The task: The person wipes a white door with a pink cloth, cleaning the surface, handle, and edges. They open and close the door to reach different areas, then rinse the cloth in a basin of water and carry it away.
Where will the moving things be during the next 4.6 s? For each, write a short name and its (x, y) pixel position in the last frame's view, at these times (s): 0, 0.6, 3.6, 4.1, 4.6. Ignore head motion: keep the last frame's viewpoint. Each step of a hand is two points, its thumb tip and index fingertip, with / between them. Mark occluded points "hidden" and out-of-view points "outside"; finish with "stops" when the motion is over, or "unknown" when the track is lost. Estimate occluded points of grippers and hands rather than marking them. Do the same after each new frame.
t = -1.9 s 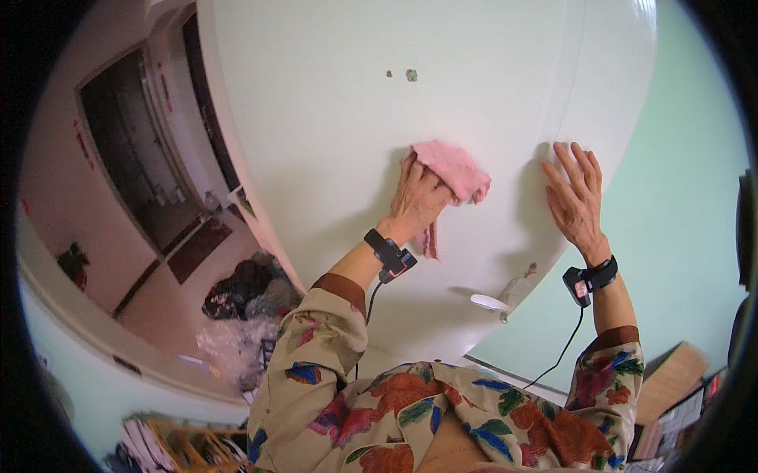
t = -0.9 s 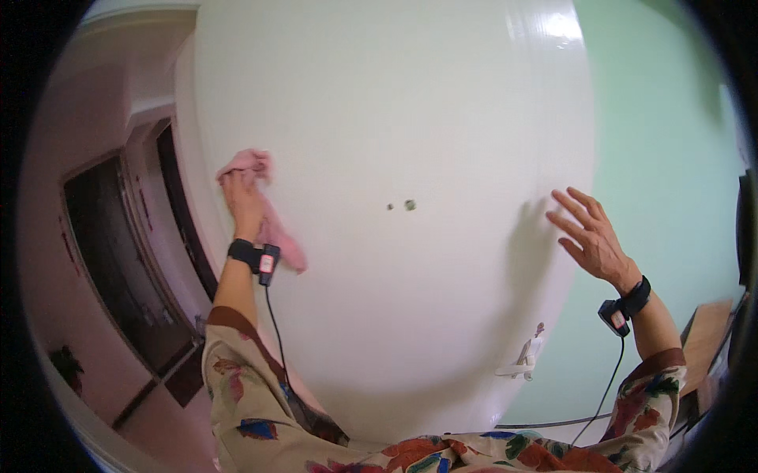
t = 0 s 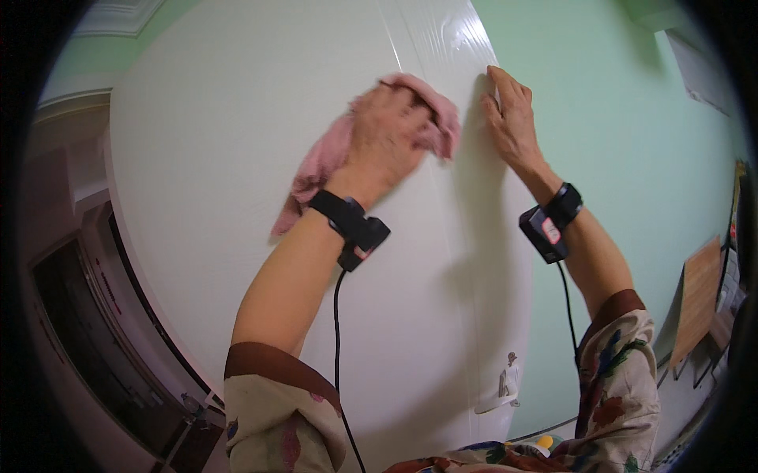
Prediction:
pink cloth: (385, 118) (260, 79) (234, 307) (325, 360) (240, 351)
left hand: (424, 137)/(427, 115) (268, 97)/(261, 81) (265, 291)/(247, 276) (319, 354)/(315, 344) (255, 330)/(247, 328)

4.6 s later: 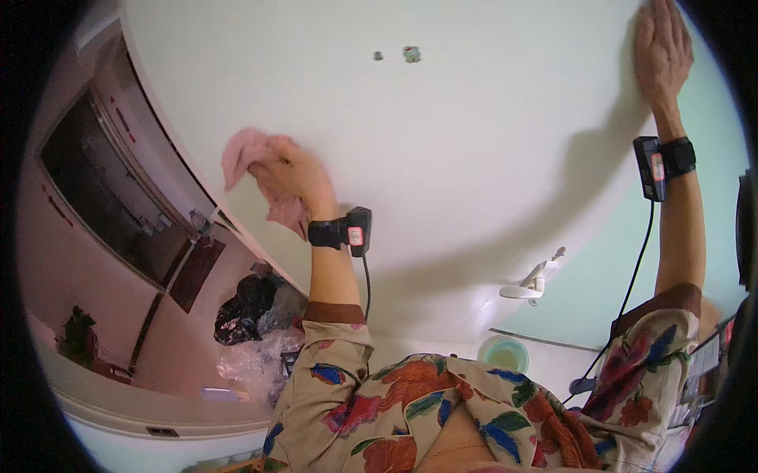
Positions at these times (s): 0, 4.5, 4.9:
pink cloth: (255, 163) (382, 178) (399, 175)
left hand: (277, 137)/(269, 138) (398, 198)/(387, 180) (389, 186)/(385, 173)

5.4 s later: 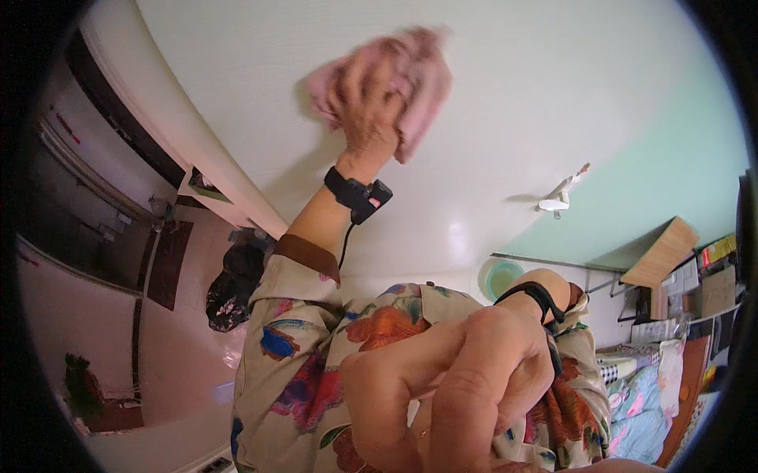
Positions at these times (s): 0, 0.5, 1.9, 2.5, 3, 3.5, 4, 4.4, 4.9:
pink cloth: (397, 85) (309, 37) (462, 67) (475, 46) (531, 138) (556, 69) (471, 160) (401, 167) (423, 161)
left hand: (400, 95)/(392, 80) (340, 37)/(279, 18) (464, 88)/(464, 43) (482, 57)/(473, 29) (521, 142)/(528, 135) (555, 88)/(556, 68) (469, 169)/(491, 158) (408, 179)/(428, 167) (427, 188)/(442, 183)
right hand: (474, 439)/outside (464, 456)/outside outside (596, 356)/(597, 384) (593, 353)/(590, 382) (591, 346)/(593, 366) (583, 373)/(555, 400) (495, 169)/(485, 155) (451, 135)/(440, 128)

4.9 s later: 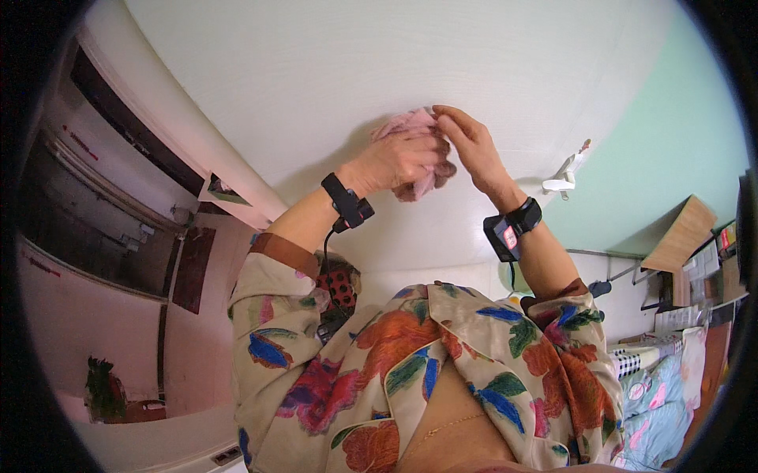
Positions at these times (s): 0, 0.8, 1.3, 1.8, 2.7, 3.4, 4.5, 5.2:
pink cloth: (417, 148) (495, 186) (515, 129) (492, 83) (481, 176) (500, 180) (614, 66) (576, 49)
left hand: (424, 176)/(439, 169) (488, 210)/(496, 213) (501, 104)/(517, 100) (474, 69)/(504, 67) (497, 148)/(486, 151) (477, 155)/(477, 144) (343, 91)/(301, 33) (344, 92)/(305, 33)
right hand: (442, 118)/(432, 113) (540, 143)/(529, 140) (599, 203)/(602, 201) (579, 180)/(583, 164) (540, 186)/(551, 152) (513, 174)/(511, 153) (601, 78)/(607, 67) (563, 72)/(579, 52)

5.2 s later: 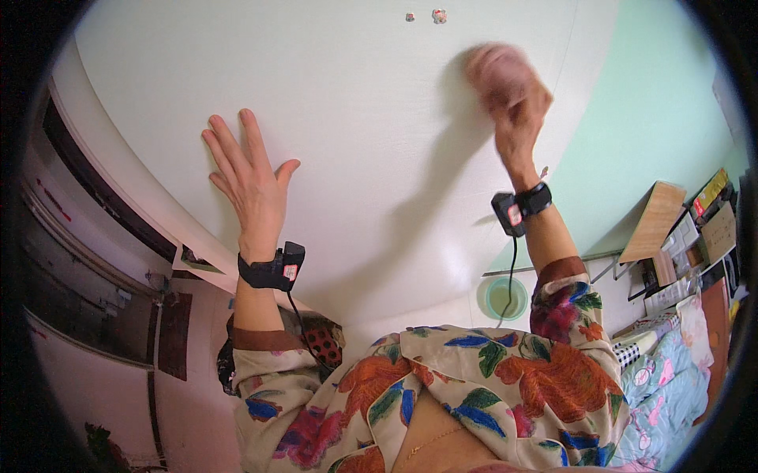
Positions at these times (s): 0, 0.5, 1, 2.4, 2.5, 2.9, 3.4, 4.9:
pink cloth: (500, 76) (412, 177) (381, 167) outside outside (213, 87) outside (334, 236)
left hand: (290, 159)/(249, 108) (293, 163)/(254, 109) (294, 164)/(254, 108) (316, 171)/(263, 114) (316, 172)/(265, 117) (325, 173)/(278, 116) (323, 169)/(267, 114) (240, 372)/(233, 361)
right hand: (490, 101)/(503, 78) (414, 188)/(397, 183) (388, 173)/(365, 164) outside outside (231, 86)/(192, 101) outside (339, 260)/(315, 255)

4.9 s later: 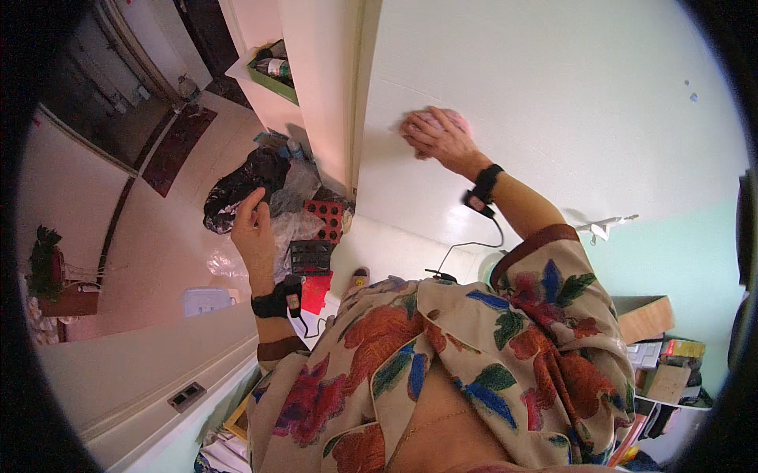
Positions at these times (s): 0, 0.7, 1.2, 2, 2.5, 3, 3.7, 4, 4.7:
pink cloth: (434, 128) (606, 165) (594, 161) (607, 191) (557, 213) (640, 224) (595, 219) (570, 256) (615, 240)
left hand: (263, 205)/(262, 190) (398, 86)/(412, 55) (593, 40)/(642, 33) (636, 82)/(682, 87) (638, 60)/(692, 78) (635, 50)/(676, 46) (617, 33)/(646, 7) (616, 31)/(645, 5) (601, 16)/outside
right hand: (422, 151)/(405, 132) (595, 168)/(609, 159) (582, 157)/(608, 161) (596, 185)/(607, 182) (561, 205)/(554, 206) (636, 215)/(637, 220) (590, 216)/(593, 217) (582, 251)/(582, 246) (616, 235)/(616, 235)

